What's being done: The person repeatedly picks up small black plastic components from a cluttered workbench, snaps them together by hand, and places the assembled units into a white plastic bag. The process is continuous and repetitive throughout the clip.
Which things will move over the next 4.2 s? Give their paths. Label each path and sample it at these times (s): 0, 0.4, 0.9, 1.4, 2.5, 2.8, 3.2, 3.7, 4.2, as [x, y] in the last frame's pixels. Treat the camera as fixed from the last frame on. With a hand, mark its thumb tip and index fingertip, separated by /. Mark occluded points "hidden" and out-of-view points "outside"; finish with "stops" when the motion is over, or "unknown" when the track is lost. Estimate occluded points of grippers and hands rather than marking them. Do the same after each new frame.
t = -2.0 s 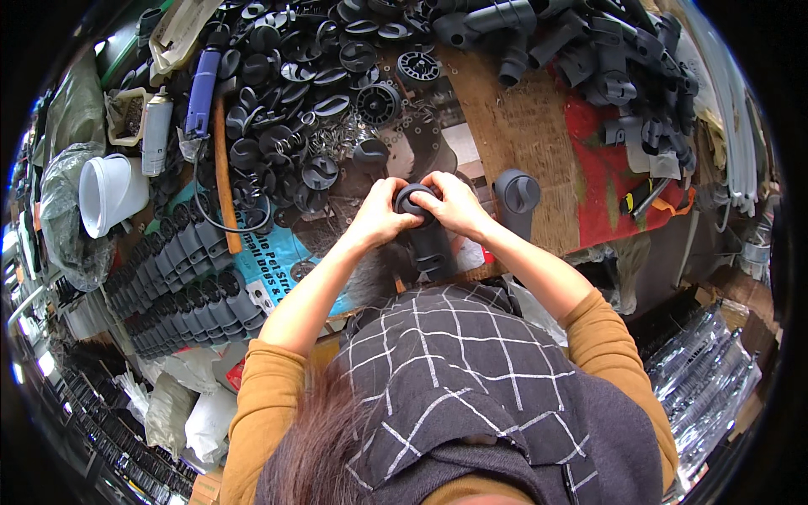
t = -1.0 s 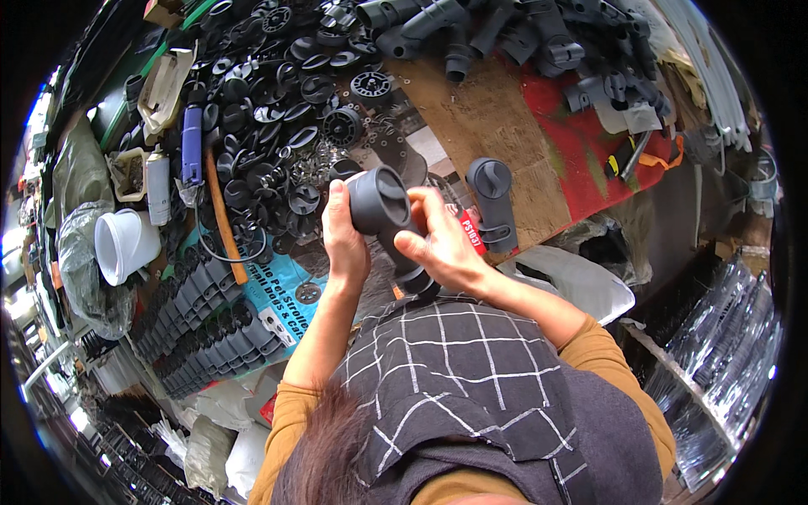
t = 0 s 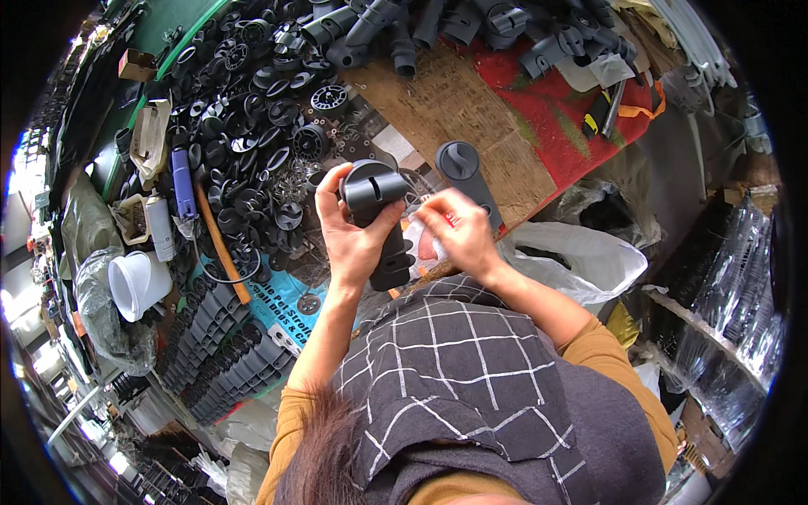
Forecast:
dark gray plastic joint housing: [381, 225] [404, 216] [566, 247] hidden hidden hidden hidden hidden hidden
dark gray plastic joint housing: [466, 179] [478, 210] [596, 248] hidden hidden hidden hidden hidden hidden
round black ridged cap: [372, 170] [402, 164] hidden hidden hidden hidden hidden hidden hidden
round black ridged cap: hidden hidden hidden hidden hidden [287, 114] [333, 194] [317, 200] [304, 204]
left hand: [401, 208]/[349, 165] [426, 197]/[385, 157] [469, 210]/[461, 183] [429, 201]/[421, 182] [370, 205]/[366, 199] [355, 203]/[351, 197] [343, 199]/[339, 192] [319, 306]/[320, 305] [334, 253]/[322, 240]
right hand: [418, 223]/[431, 190] [477, 218]/[459, 199] [583, 241]/[573, 240] [591, 168]/[601, 172] [293, 119]/[300, 108] [292, 128]/[288, 109] [349, 205]/[336, 178] [325, 214]/[324, 206] [324, 203]/[323, 196]

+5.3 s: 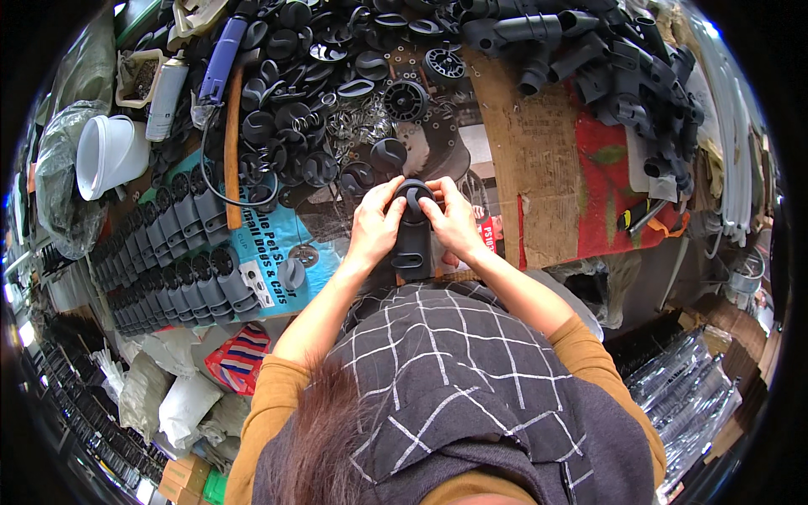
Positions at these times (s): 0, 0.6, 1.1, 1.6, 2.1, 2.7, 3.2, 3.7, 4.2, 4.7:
dark gray plastic joint housing: [413, 232] [417, 213] [424, 222] [440, 234] [541, 202] [545, 212] stops
dark gray plastic joint housing: [518, 29] [518, 29] [518, 29] [518, 29] [518, 29] [502, 62] [437, 227] [423, 229] [428, 221] [426, 233]
round black ridged cap: [413, 198] [411, 191] [427, 192] [448, 202] [548, 179] [548, 191] stops
round black ridged cap: hidden hidden hidden hidden hidden hidden hidden [442, 195] [432, 235] [427, 205]
left hand: [403, 201]/[400, 179] [411, 204]/[386, 174] [371, 161]/[416, 168] [401, 170]/[430, 172] [448, 155]/[455, 159] [433, 164]/[446, 171] [433, 214]/[411, 177] [428, 215]/[409, 174] [419, 240]/[419, 225] [416, 209]/[407, 180]
right hand: [421, 200]/[424, 188] [406, 240]/[426, 191] [416, 256]/[420, 218] [447, 199]/[459, 209] [522, 208]/[566, 175] [525, 93]/[527, 64] [399, 158]/[399, 140] [450, 186]/[453, 180] [440, 228]/[444, 229] [434, 204]/[440, 182]

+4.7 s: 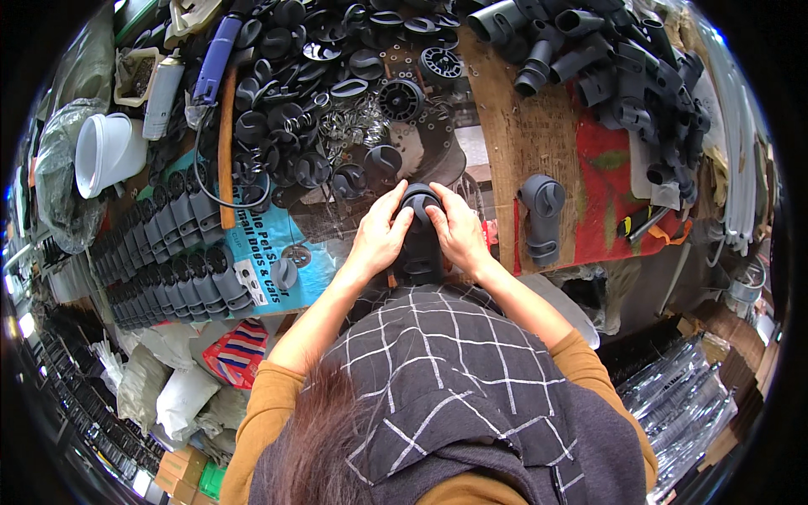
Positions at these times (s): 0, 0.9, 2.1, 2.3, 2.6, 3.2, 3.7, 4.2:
dark gray plastic joint housing: [542, 218] [542, 218] [542, 218] [542, 218] [542, 218] [534, 205] [552, 312] [529, 318]
dark gray plastic joint housing: [419, 236] [423, 238] [452, 259] [457, 227] [459, 221] [478, 226] [555, 281] [517, 308]
round black ridged cap: [547, 197] [547, 197] [547, 197] [547, 197] [547, 197] [533, 186] hidden hidden
round black ridged cap: [420, 207] [416, 206] [462, 219] [468, 195] [468, 188] hidden hidden hidden
left hand: [409, 212]/[402, 181] [420, 227]/[405, 189] [411, 177]/[443, 184] [413, 162]/[450, 170] [416, 143]/[452, 166] [495, 236]/[479, 164] [540, 272]/[553, 244] [483, 306]/[481, 303]
right hand: [428, 206]/[435, 184] [414, 203]/[426, 192] [470, 212]/[471, 212] [460, 243]/[482, 210] [441, 276]/[494, 215] [518, 221]/[546, 204] [559, 317]/[553, 292] [541, 333]/[521, 335]

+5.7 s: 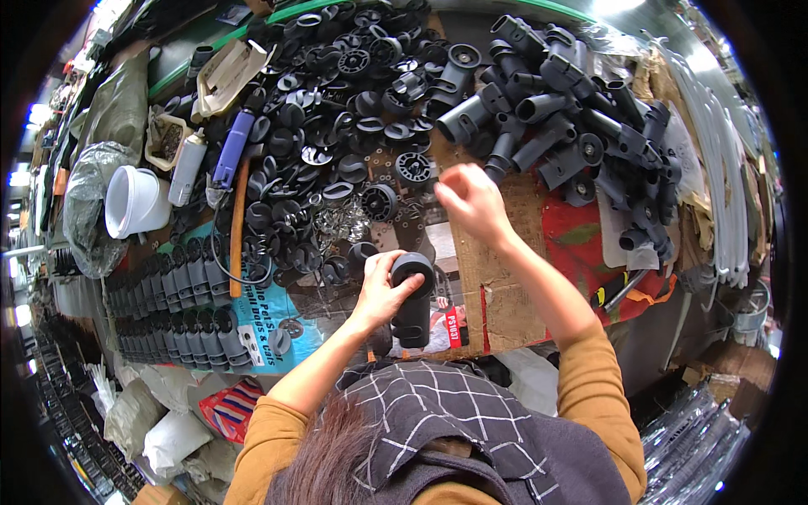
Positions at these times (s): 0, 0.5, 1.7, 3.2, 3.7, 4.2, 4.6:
dark gray plastic joint housing: [412, 300] [406, 311] [408, 313] [413, 323] [435, 294] [505, 297] [505, 297]
dark gray plastic joint housing: [502, 151] [502, 151] [502, 151] [502, 151] [502, 151] [501, 156] [442, 280]
round black ridged cap: hidden [388, 181] [410, 287] [420, 295] [442, 274] [484, 274] [515, 274]
left hand: [424, 279]/[408, 251] [376, 235]/[379, 225] [402, 289]/[401, 268] [385, 262]/[416, 271] [406, 230]/[439, 250] [427, 265]/[431, 264] [438, 259]/[423, 235]
right hand: [437, 190]/[444, 179] [406, 184]/[398, 176] [418, 289]/[424, 275] [415, 295]/[432, 298] [423, 324]/[459, 274] [477, 183]/[515, 175] [449, 316]/[458, 292]

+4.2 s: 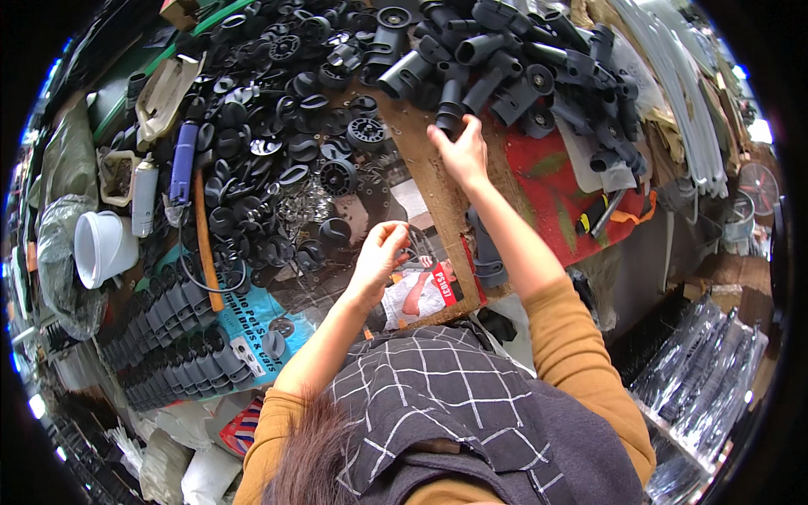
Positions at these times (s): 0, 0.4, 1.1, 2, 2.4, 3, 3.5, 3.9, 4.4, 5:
dark gray plastic joint housing: [451, 104] [418, 236] [392, 282] [398, 281] [399, 281] [401, 286] [395, 263] [399, 275] [419, 293] [422, 280]
round black ridged cap: [461, 221] [492, 215] stops
round black ridged cap: [335, 234] [335, 234] [334, 227] [392, 252] [392, 253] [392, 262] [395, 225] [397, 239] [421, 260] [423, 225]
left hand: [400, 227]/[404, 226] [410, 218]/[389, 199] [333, 233]/[322, 227] [385, 260]/[373, 242] [386, 259]/[380, 238] [393, 279]/[379, 252] [364, 224]/[368, 208] [343, 218]/[382, 223] [371, 228]/[402, 232] [434, 263]/[400, 212]
right hand: [432, 135]/[469, 120] [436, 274]/[439, 246] [390, 272]/[394, 254] [403, 253]/[408, 241] [400, 252]/[402, 239] [399, 261]/[399, 248] [393, 280]/[382, 265] [393, 300]/[395, 269] [416, 262]/[426, 256] [432, 276]/[436, 248]

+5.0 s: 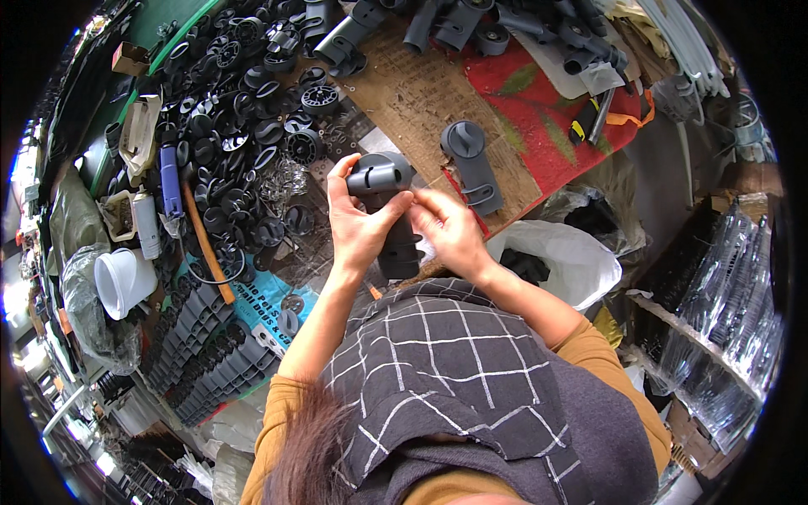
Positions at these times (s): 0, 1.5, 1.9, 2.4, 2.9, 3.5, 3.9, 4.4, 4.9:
dark gray plastic joint housing: [461, 21] [461, 21] [456, 34] [392, 249] [370, 248] [383, 239] [383, 237] [385, 238] [357, 206]
round black ridged cap: [299, 221] [299, 221] [299, 221] [299, 220] [332, 216] [372, 212] [373, 215] [373, 216] [349, 192]
left hand: [405, 197]/[362, 158] [368, 197]/[362, 177] [364, 185]/[344, 162] [376, 220]/[360, 208] [315, 227]/[317, 220] [366, 222]/[353, 212] [370, 228]/[358, 205] [372, 232]/[361, 208] [352, 202]/[330, 194]
right hand: [412, 214]/[414, 186] [486, 75]/[503, 71] [439, 57]/[447, 56] [316, 215]/[306, 204] [333, 219]/[323, 206] [381, 210]/[383, 194] [378, 213]/[378, 196] [376, 213]/[376, 198] [364, 231]/[382, 196]

